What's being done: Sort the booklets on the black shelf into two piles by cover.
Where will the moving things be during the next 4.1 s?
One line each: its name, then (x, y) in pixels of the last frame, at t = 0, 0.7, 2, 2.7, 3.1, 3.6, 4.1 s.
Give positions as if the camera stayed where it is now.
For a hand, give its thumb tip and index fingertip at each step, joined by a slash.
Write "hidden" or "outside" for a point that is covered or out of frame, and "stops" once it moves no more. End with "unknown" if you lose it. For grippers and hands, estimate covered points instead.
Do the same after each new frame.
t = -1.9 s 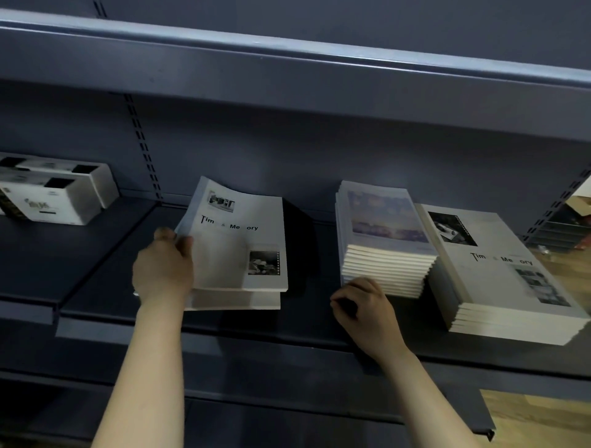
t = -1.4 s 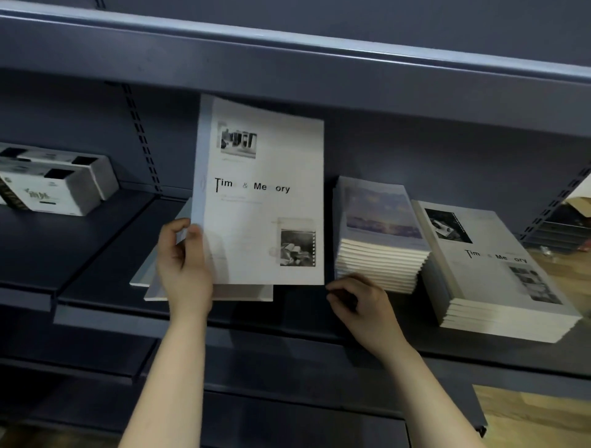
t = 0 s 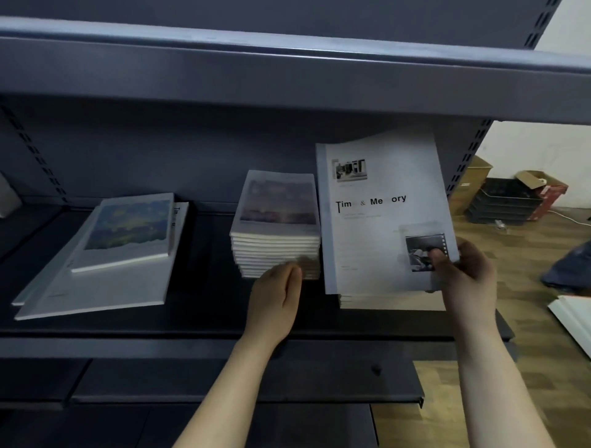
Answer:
white Time & Memory booklet with two corner photos: (386, 214) (384, 236) (386, 231) stops
left hand: (296, 269)/(302, 287) (297, 278)/(300, 292) (297, 280)/(299, 292) (296, 280)/(299, 294) (297, 279)/(299, 294) (291, 282)/(295, 289) (207, 263)/(212, 264)
right hand: (434, 252)/(431, 246) (435, 260)/(444, 258) (404, 283)/(422, 244) (402, 287)/(421, 246) (402, 288)/(422, 247) (409, 267)/(412, 257) (297, 276)/(290, 267)

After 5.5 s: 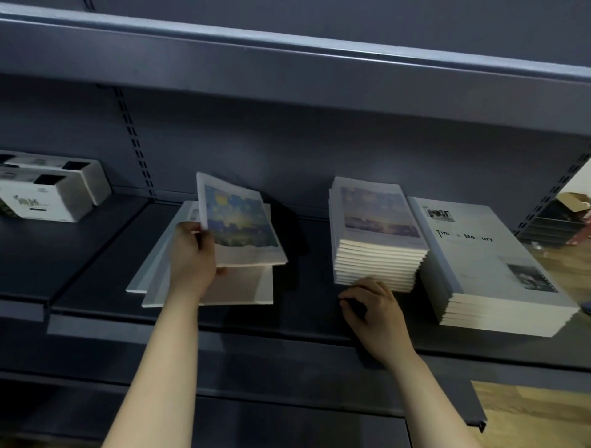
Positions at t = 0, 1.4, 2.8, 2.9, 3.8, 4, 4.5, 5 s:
small booklet with blue and yellow sky cover: (238, 224) (385, 231) (376, 210) stops
white Time & Memory booklet with vertical title: (226, 282) (226, 282) (226, 282) (226, 282) (226, 282) (226, 282) (226, 282) (225, 250)
left hand: (205, 230)/(203, 227) (329, 281)/(330, 264) (322, 280)/(323, 270) (322, 280)/(322, 271) (297, 270)/(303, 260) (266, 270)/(269, 259) (196, 268)/(181, 261) (178, 255)/(163, 256)
right hand: (344, 305)/(340, 299) (403, 272)/(414, 247) (391, 246)/(403, 235) (392, 244)/(404, 234) (395, 273)/(396, 260) (360, 286)/(356, 281) (342, 302)/(338, 299) (343, 303)/(338, 299)

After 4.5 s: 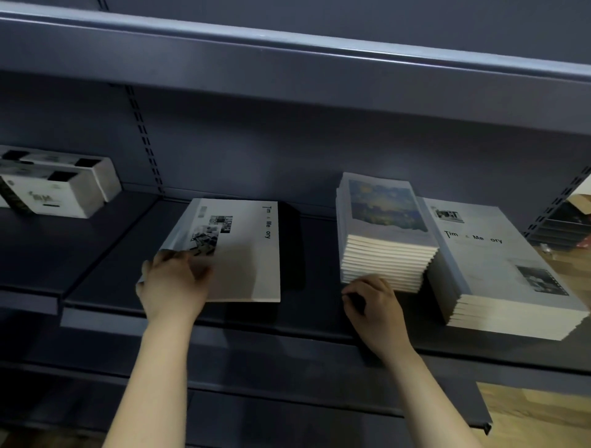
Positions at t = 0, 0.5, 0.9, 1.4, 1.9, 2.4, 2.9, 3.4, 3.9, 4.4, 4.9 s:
white Time & Memory booklet with vertical title: (228, 248) (235, 247) (265, 212) (397, 216) (507, 226) (516, 257) (510, 260) (500, 250) (494, 247) stops
left hand: (205, 265)/(190, 257) (188, 251)/(173, 253) (200, 250)/(205, 244) (328, 254)/(333, 245) (402, 280)/(415, 292) (411, 299)/(417, 302) (409, 301)/(414, 300) (407, 302)/(412, 302) (408, 302)/(412, 301) (410, 302)/(418, 302) (371, 282)/(371, 281)
right hand: (349, 301)/(345, 298) (350, 302)/(345, 298) (353, 294)/(346, 293) (430, 281)/(443, 255) (555, 287)/(564, 266) (581, 292)/(573, 275) (545, 309)/(554, 285) (536, 311)/(545, 282) (531, 306)/(544, 285) (533, 311)/(542, 288) (491, 288)/(482, 286)

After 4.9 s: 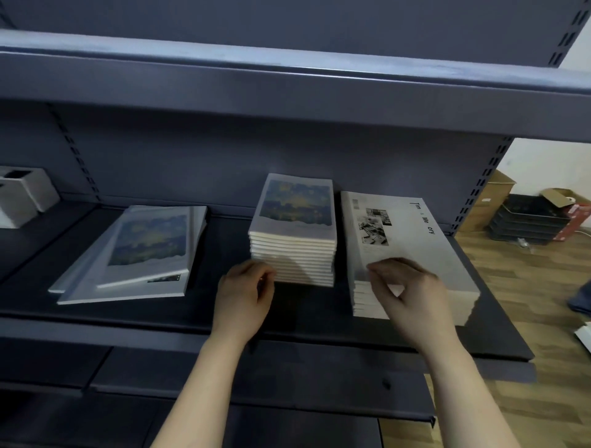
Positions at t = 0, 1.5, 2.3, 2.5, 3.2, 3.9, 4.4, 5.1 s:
small booklet with sky lantern cover: (150, 245) (176, 201) (285, 225) (282, 225) (292, 212) (294, 204) stops
left hand: (270, 276)/(275, 276) (134, 232)/(137, 222) (225, 251)/(239, 252) (232, 261)/(245, 264) (235, 268)/(247, 273) (239, 267)/(247, 274) (239, 268)/(247, 272) (150, 267)/(154, 260)
right hand: (374, 275)/(368, 274) (254, 273)/(250, 261) (306, 251)/(324, 231) (279, 270)/(306, 237) (293, 251)/(317, 226) (296, 237)/(321, 217) (306, 244)/(312, 224) (261, 296)/(254, 290)

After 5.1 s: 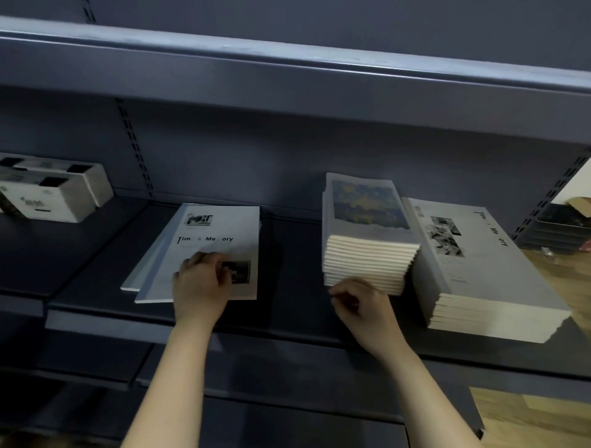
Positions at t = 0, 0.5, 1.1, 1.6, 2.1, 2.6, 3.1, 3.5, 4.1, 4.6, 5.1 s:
white Time & Memory booklet with two corner photos: (209, 249) (211, 252) (233, 238) (286, 206) (407, 218) (484, 230) (486, 255) (480, 255) (489, 254) (479, 250) (475, 247)
left hand: (222, 269)/(223, 261) (207, 271)/(161, 266) (172, 253)/(175, 254) (215, 241)/(222, 239) (341, 248)/(340, 243) (383, 289)/(388, 282) (390, 297)/(391, 298) (388, 298)/(391, 296) (385, 300)/(392, 299) stops
right hand: (335, 303)/(329, 297) (324, 306)/(319, 301) (325, 304)/(319, 296) (376, 268)/(346, 263) (456, 275)/(454, 257) (542, 287)/(533, 277) (551, 278)/(548, 275) (527, 280)/(538, 269) (518, 317)/(520, 278) (509, 312)/(511, 272) (502, 306)/(512, 270)

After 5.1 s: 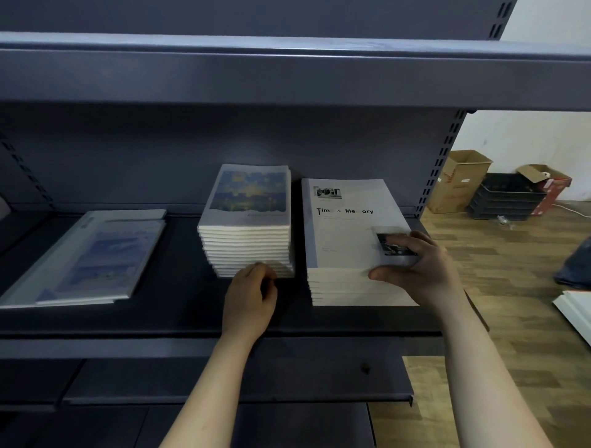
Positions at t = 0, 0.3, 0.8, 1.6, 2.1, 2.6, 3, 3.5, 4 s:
small blue Want to do booklet: (104, 260) (104, 260) (104, 260) (104, 260) (109, 247) (157, 209) (176, 197) (261, 206) (259, 208)
left hand: (270, 285)/(276, 282) (273, 280)/(278, 284) (214, 274)/(219, 272) (98, 275)/(74, 269) (64, 247)/(67, 248) (106, 229)/(109, 221) (121, 222)/(124, 212) (196, 261)/(204, 258) (200, 269)/(204, 265)
right hand: (367, 275)/(382, 239) (388, 255)/(388, 245) (320, 252)/(313, 247) (210, 287)/(202, 284) (210, 288)/(202, 284) (205, 255)/(207, 236) (227, 249)/(225, 237) (302, 221)/(298, 217) (265, 251)/(285, 218)

